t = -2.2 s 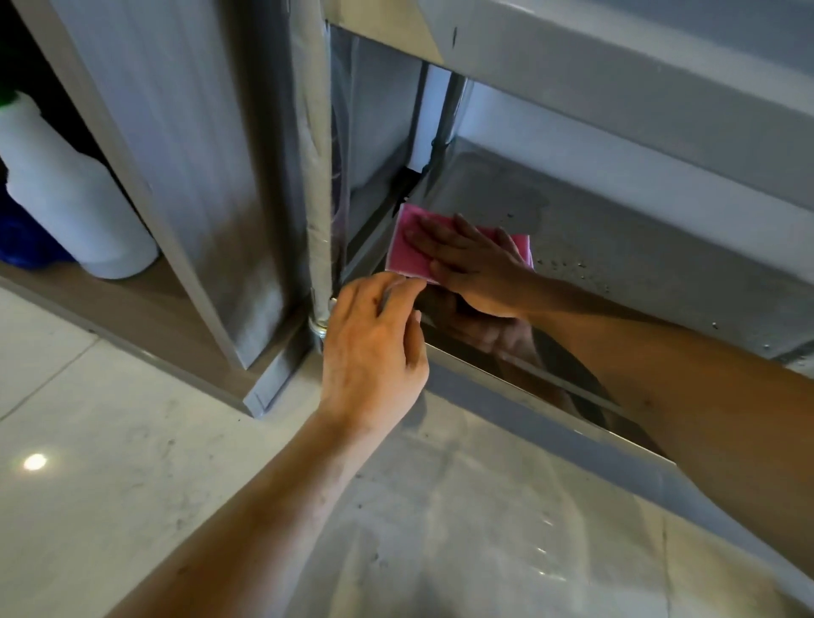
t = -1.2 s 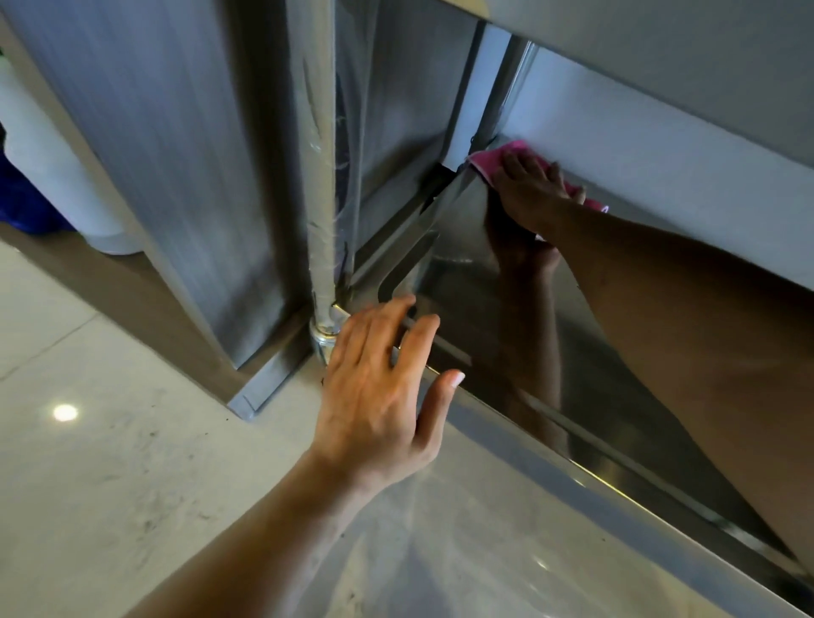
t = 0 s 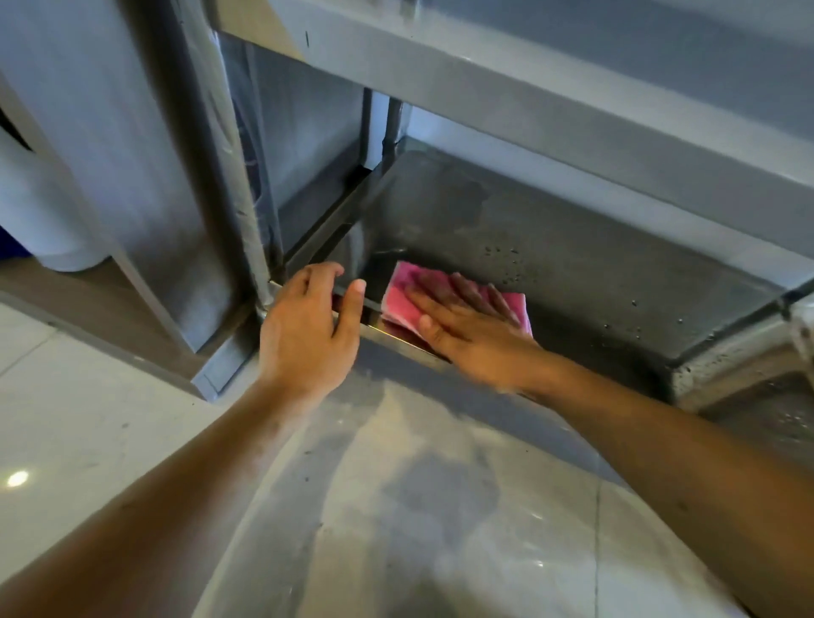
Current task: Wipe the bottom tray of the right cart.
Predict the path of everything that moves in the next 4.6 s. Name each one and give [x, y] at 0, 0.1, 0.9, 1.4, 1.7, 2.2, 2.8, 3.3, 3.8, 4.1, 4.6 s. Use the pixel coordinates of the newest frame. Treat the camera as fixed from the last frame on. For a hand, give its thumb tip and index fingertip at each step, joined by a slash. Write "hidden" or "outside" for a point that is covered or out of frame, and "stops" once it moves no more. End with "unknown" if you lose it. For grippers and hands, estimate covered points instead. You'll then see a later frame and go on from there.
pink cleaning cloth: [455, 303] [482, 278] [510, 220] [516, 344] [540, 388] [595, 319] [588, 236] [626, 353] [707, 448] [691, 356] [669, 266]
left hand: [360, 280]/[344, 272] [368, 280]/[348, 269] [408, 290]/[391, 287] [431, 263]/[407, 272] [442, 277]/[412, 279] [546, 319]/[516, 288] [551, 315]/[507, 291] [552, 316]/[508, 296] [558, 317]/[513, 291] [616, 354]/[571, 320] [619, 361]/[573, 325]
right hand: [420, 321]/[411, 275] [450, 282]/[447, 244] [474, 233]/[482, 201] [478, 365]/[481, 306] [505, 433]/[504, 352] [564, 323]/[557, 284] [568, 241]/[572, 217] [595, 371]/[583, 319] [684, 472]/[659, 402] [655, 363]/[648, 320] [643, 275]/[649, 245]

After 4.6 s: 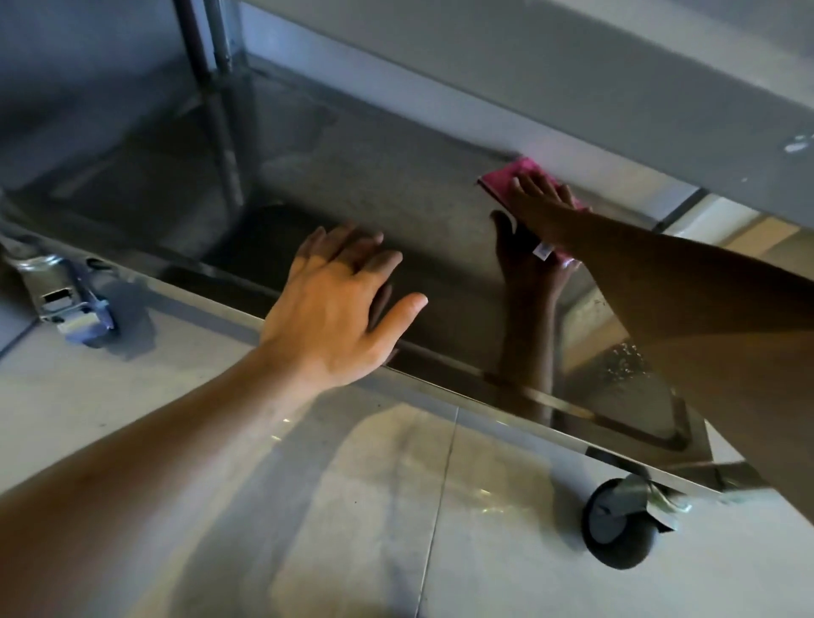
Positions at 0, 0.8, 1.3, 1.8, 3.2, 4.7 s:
pink cleaning cloth: [530, 196] [605, 393] [615, 287] [612, 216] [581, 402] hidden
left hand: [416, 292]/[392, 258] [554, 321]/[527, 279] [565, 346]/[529, 317] [499, 338]/[466, 309] [479, 301]/[473, 279] [74, 18]/[161, 76]
right hand: [502, 208]/[514, 175] [545, 393]/[548, 337] [577, 272]/[592, 249] [579, 221]/[587, 206] [611, 383]/[602, 372] unknown

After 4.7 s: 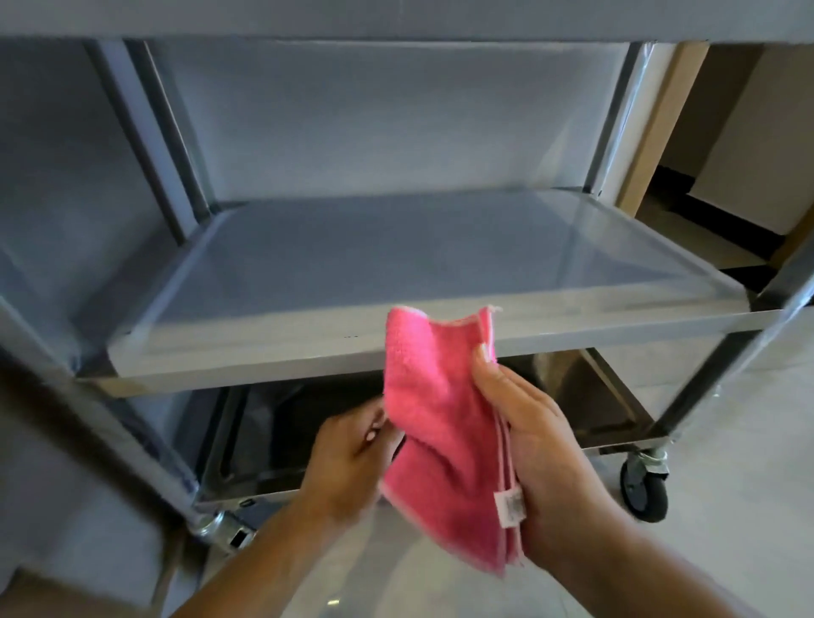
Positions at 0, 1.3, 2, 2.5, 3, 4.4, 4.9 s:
pink cleaning cloth: [448, 433] [453, 284] [431, 321] [397, 305] [695, 275] [664, 255] [511, 252]
left hand: [401, 404]/[417, 404] [429, 289]/[428, 270] [357, 277]/[371, 261] [306, 280]/[297, 248] [354, 306]/[343, 279] [506, 264]/[469, 226] [286, 250]/[261, 222]
right hand: [466, 366]/[440, 378] [481, 222]/[474, 194] [456, 348]/[430, 335] [341, 338]/[337, 300] [598, 273]/[622, 254] [584, 252]/[598, 237] unknown

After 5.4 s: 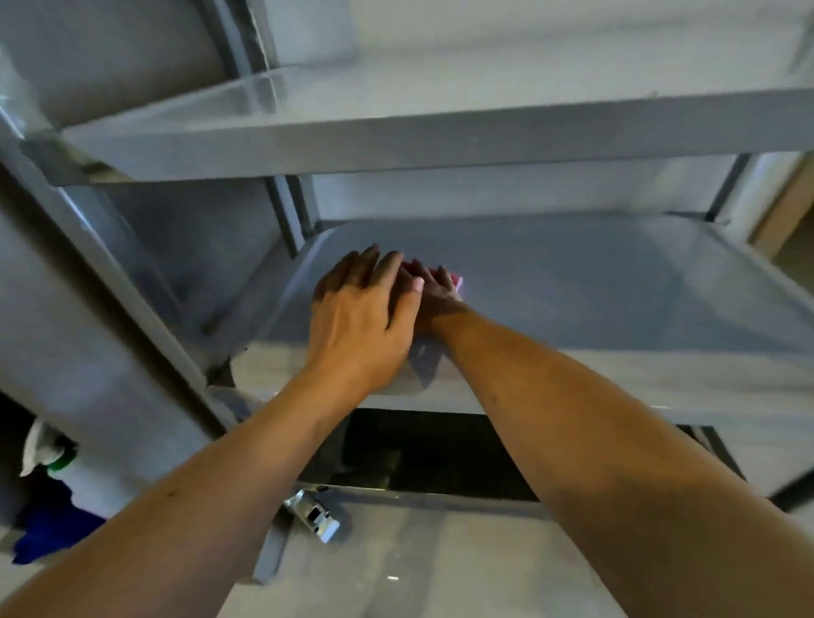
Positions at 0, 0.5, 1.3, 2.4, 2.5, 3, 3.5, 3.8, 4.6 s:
pink cleaning cloth: [445, 282] [787, 291] [335, 269] [595, 230] [534, 231] [353, 260] [326, 347] [327, 366] [382, 260]
left hand: [414, 282]/[395, 249] [678, 302]/[643, 265] [303, 306]/[290, 292] [449, 283]/[430, 265] [406, 287]/[388, 270] [244, 347]/[248, 341] [259, 375]/[253, 370] [258, 375]/[255, 361] [327, 344]/[321, 331]
right hand: [387, 300]/[393, 266] [695, 288]/[709, 268] [284, 309]/[277, 273] [545, 231]/[554, 222] [486, 235]/[490, 225] [290, 273]/[295, 260] [275, 371]/[272, 340] [282, 395]/[282, 345] [353, 265]/[364, 261]

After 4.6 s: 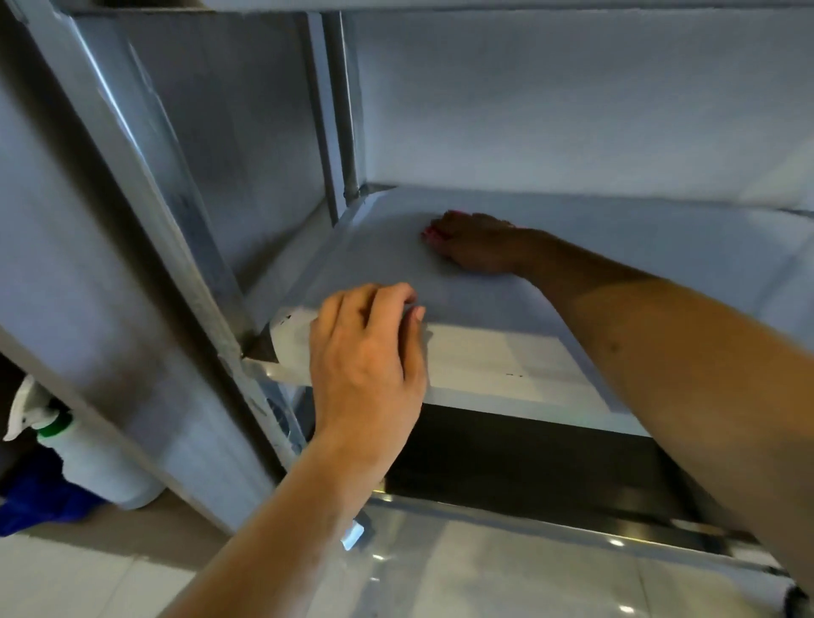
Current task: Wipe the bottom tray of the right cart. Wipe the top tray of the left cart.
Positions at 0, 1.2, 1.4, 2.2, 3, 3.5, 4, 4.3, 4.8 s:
pink cleaning cloth: [455, 229] [539, 565] [554, 508] [691, 352] hidden hidden hidden hidden hidden
left hand: [415, 318]/[406, 300] [414, 329]/[413, 311] [443, 355]/[449, 349] [619, 251]/[561, 225] unknown
right hand: [424, 230]/[430, 230] [505, 514]/[498, 497] [538, 442]/[533, 437] [685, 254]/[643, 295] unknown

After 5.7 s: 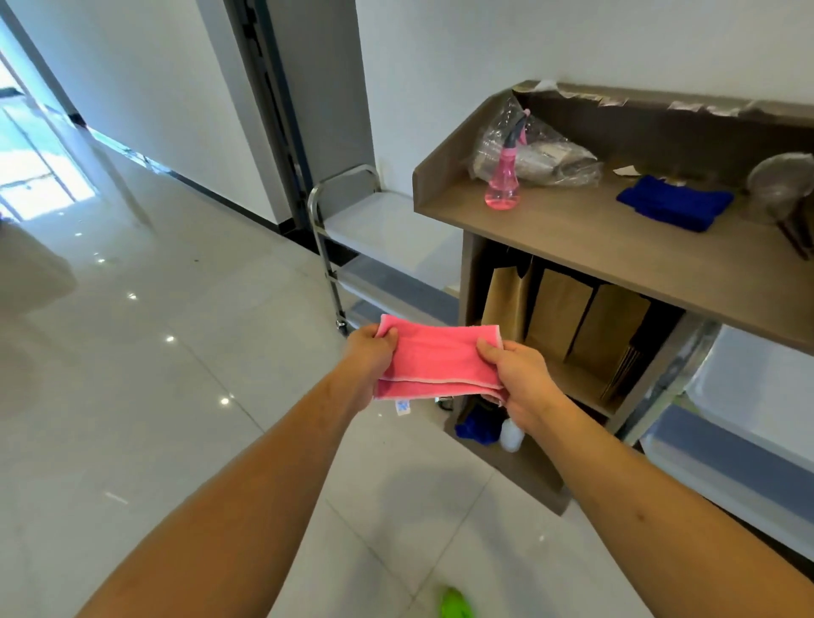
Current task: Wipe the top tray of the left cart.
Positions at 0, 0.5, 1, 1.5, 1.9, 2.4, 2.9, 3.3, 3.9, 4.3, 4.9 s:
pink cleaning cloth: [439, 359] [397, 287] [339, 258] [334, 250] [350, 227] [369, 212] [383, 226] [402, 251] [430, 260] [434, 269] [456, 260]
left hand: [391, 330]/[396, 329] [374, 278]/[365, 260] [320, 254]/[319, 242] [308, 228]/[318, 235] [330, 215]/[331, 217] [359, 197]/[359, 190] [369, 211]/[377, 212] [388, 233]/[397, 235] [419, 245]/[425, 246] [410, 251]/[424, 244] [422, 247]/[436, 248]
right hand: [477, 342]/[475, 348] [423, 285]/[425, 285] [366, 258]/[367, 255] [360, 239]/[362, 243] [372, 226]/[374, 225] [381, 219]/[389, 217] [402, 228]/[403, 228] [424, 257]/[425, 259] [444, 264]/[458, 267] [432, 255]/[453, 273] [448, 247]/[476, 256]

